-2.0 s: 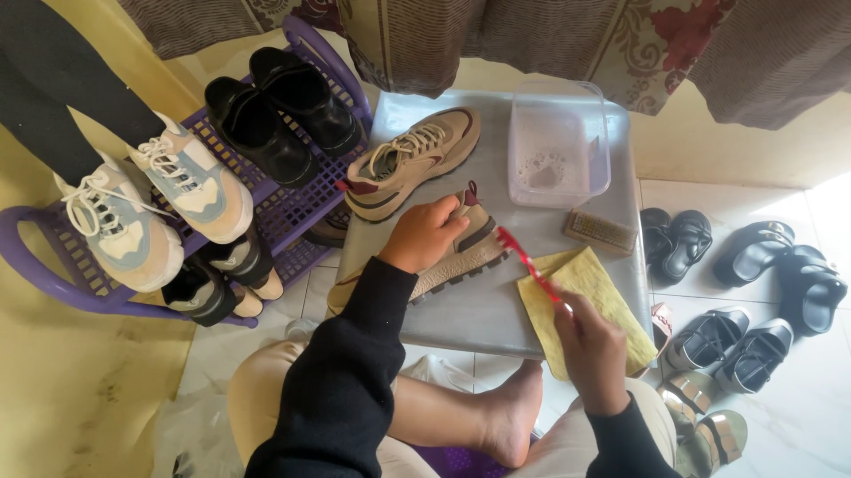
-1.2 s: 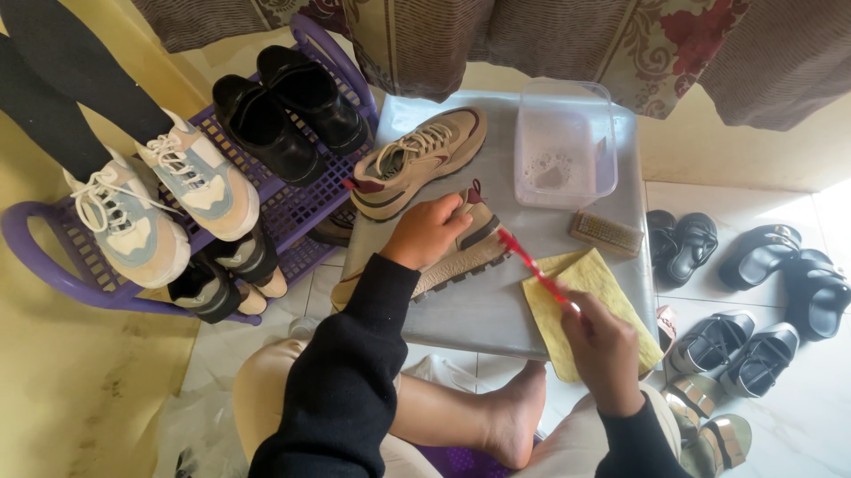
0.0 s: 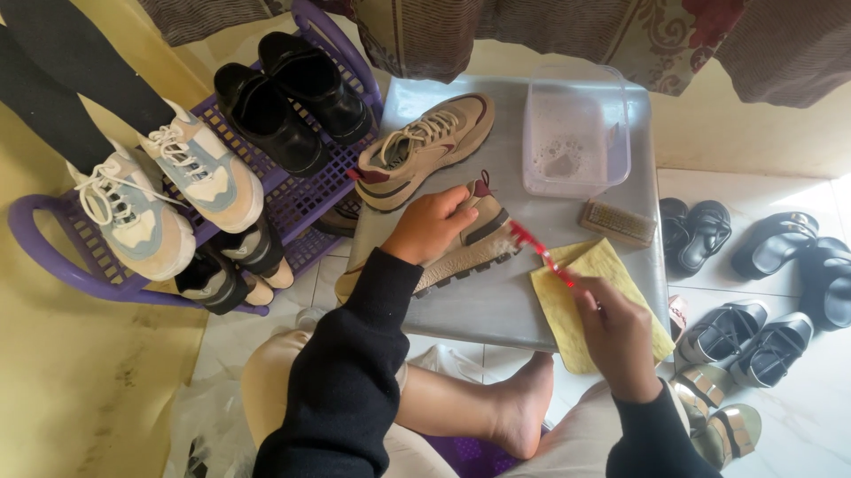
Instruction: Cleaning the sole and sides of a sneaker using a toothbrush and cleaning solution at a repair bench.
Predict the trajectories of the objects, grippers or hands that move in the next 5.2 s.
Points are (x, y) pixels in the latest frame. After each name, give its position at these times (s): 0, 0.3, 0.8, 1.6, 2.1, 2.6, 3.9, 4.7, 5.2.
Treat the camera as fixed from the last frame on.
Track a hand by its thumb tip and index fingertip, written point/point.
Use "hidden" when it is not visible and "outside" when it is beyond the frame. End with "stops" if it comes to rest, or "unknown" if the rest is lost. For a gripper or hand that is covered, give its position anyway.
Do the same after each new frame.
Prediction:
red toothbrush: (555, 266) (559, 264) (556, 265) (553, 264) (539, 271) (534, 278) (535, 270) (563, 271) (569, 264)
right hand: (579, 289)/(570, 282) (579, 287)/(575, 279) (584, 298)/(577, 281) (580, 296)/(572, 279) (563, 298)/(558, 283) (558, 304)/(556, 292) (560, 301)/(557, 287) (579, 310)/(581, 280) (588, 305)/(586, 284)

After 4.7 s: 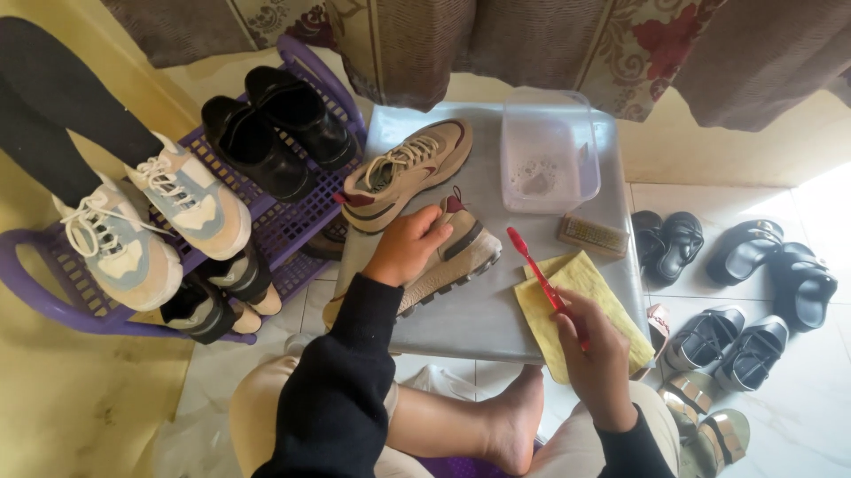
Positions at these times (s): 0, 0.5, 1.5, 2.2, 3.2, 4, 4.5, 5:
beige sneaker with maroon heel tab: (436, 268) (433, 267) (434, 288) stops
red toothbrush: (544, 284) (549, 278) (498, 315) (513, 285) (518, 289) (525, 288) stops
left hand: (447, 231)/(438, 231) (449, 226)/(435, 228) (443, 251)/(429, 256) (433, 248)/(420, 255) (434, 252)/(422, 259) (432, 254)/(417, 265) (438, 259)/(424, 267) (437, 260)/(420, 270)
right hand: (561, 322)/(561, 293) (569, 317)/(566, 296) (522, 339)/(519, 333) (536, 312)/(536, 304) (545, 319)/(544, 309) (551, 314)/(550, 306) stops

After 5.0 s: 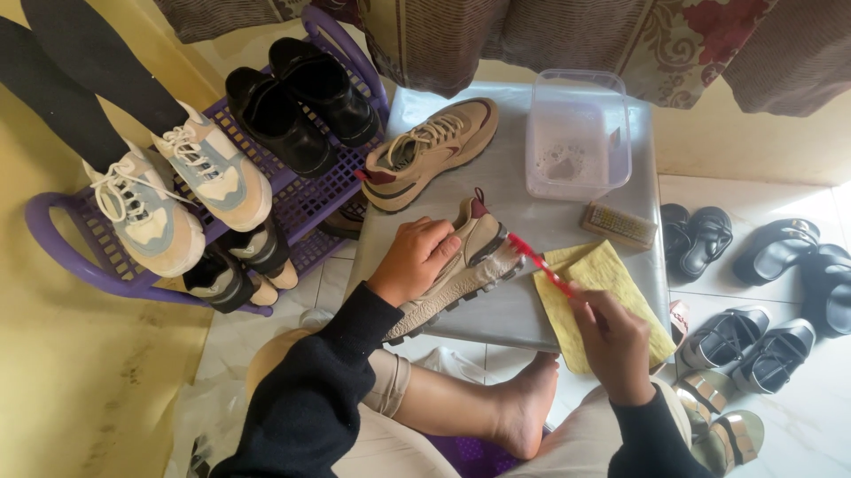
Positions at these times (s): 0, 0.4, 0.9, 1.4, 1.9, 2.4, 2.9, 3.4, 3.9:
red toothbrush: (553, 276) (549, 283) (553, 280) (553, 279) (571, 272) (559, 278) (573, 280) (581, 281) (584, 287)
left hand: (460, 241)/(442, 251) (459, 241)/(440, 251) (456, 240)/(438, 251) (459, 242)/(441, 252) (457, 246)/(440, 256) (452, 250)/(440, 254) (455, 285)/(444, 266) (447, 285)/(437, 267) (448, 275)/(443, 260)
right hand: (577, 305)/(576, 290) (576, 312)/(576, 301) (581, 310)/(579, 303) (581, 310)/(579, 305) (596, 302)/(594, 295) (589, 309)/(585, 295) (601, 309)/(603, 293) (615, 309)/(612, 296) (615, 312)/(616, 304)

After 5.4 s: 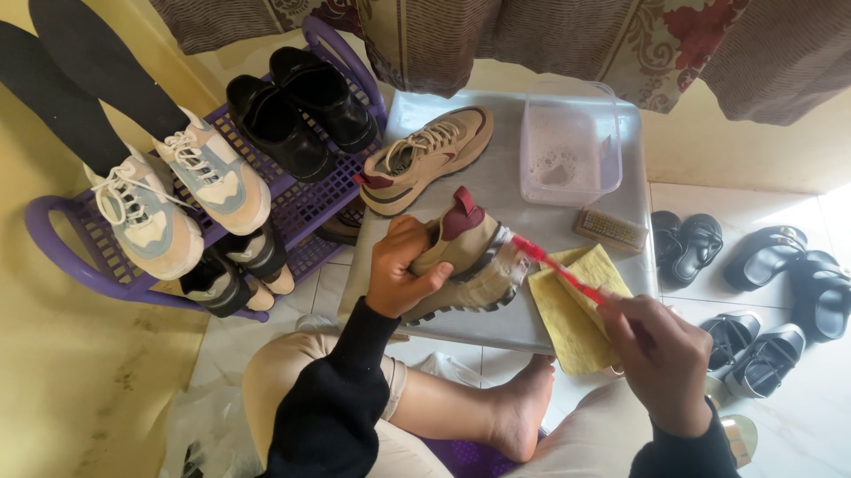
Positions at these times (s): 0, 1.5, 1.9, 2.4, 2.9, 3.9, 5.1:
red toothbrush: (576, 284) (526, 281) (534, 273) (516, 285) (523, 282) (536, 271) (547, 272)
left hand: (451, 269)/(436, 262) (487, 220)/(448, 233) (485, 219)/(446, 232) (486, 220)/(446, 233) (486, 221)/(446, 232) (491, 215)/(458, 233) (490, 217)/(455, 234)
right hand: (609, 311)/(608, 308) (542, 311)/(543, 306) (552, 301)/(550, 295) (537, 307)/(534, 306) (542, 314)/(541, 305) (552, 299)/(549, 293) (561, 293)/(565, 300)

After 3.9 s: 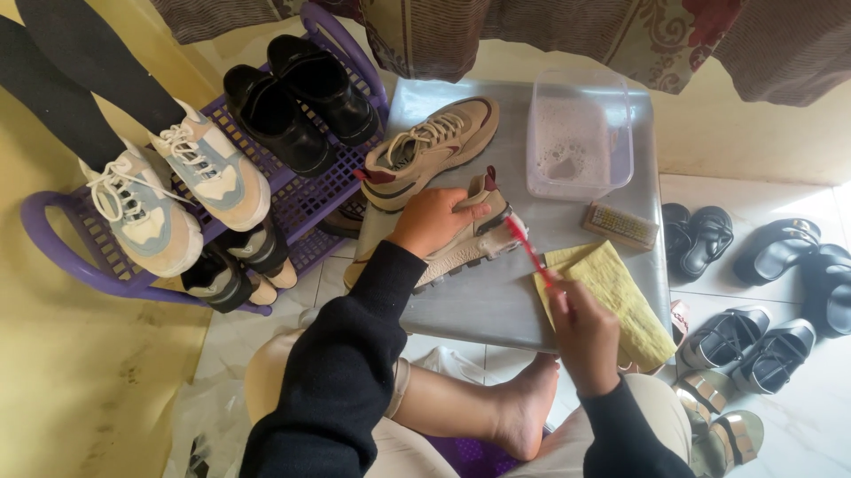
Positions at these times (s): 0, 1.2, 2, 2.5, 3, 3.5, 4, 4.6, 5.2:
right hand: (554, 292)/(551, 285) (563, 285)/(567, 293) (564, 286)/(569, 295) (556, 296)/(563, 301) (567, 290)/(570, 298) (563, 297)/(569, 302) (557, 301)/(563, 300) (566, 292)/(572, 295) (549, 293)/(556, 301)

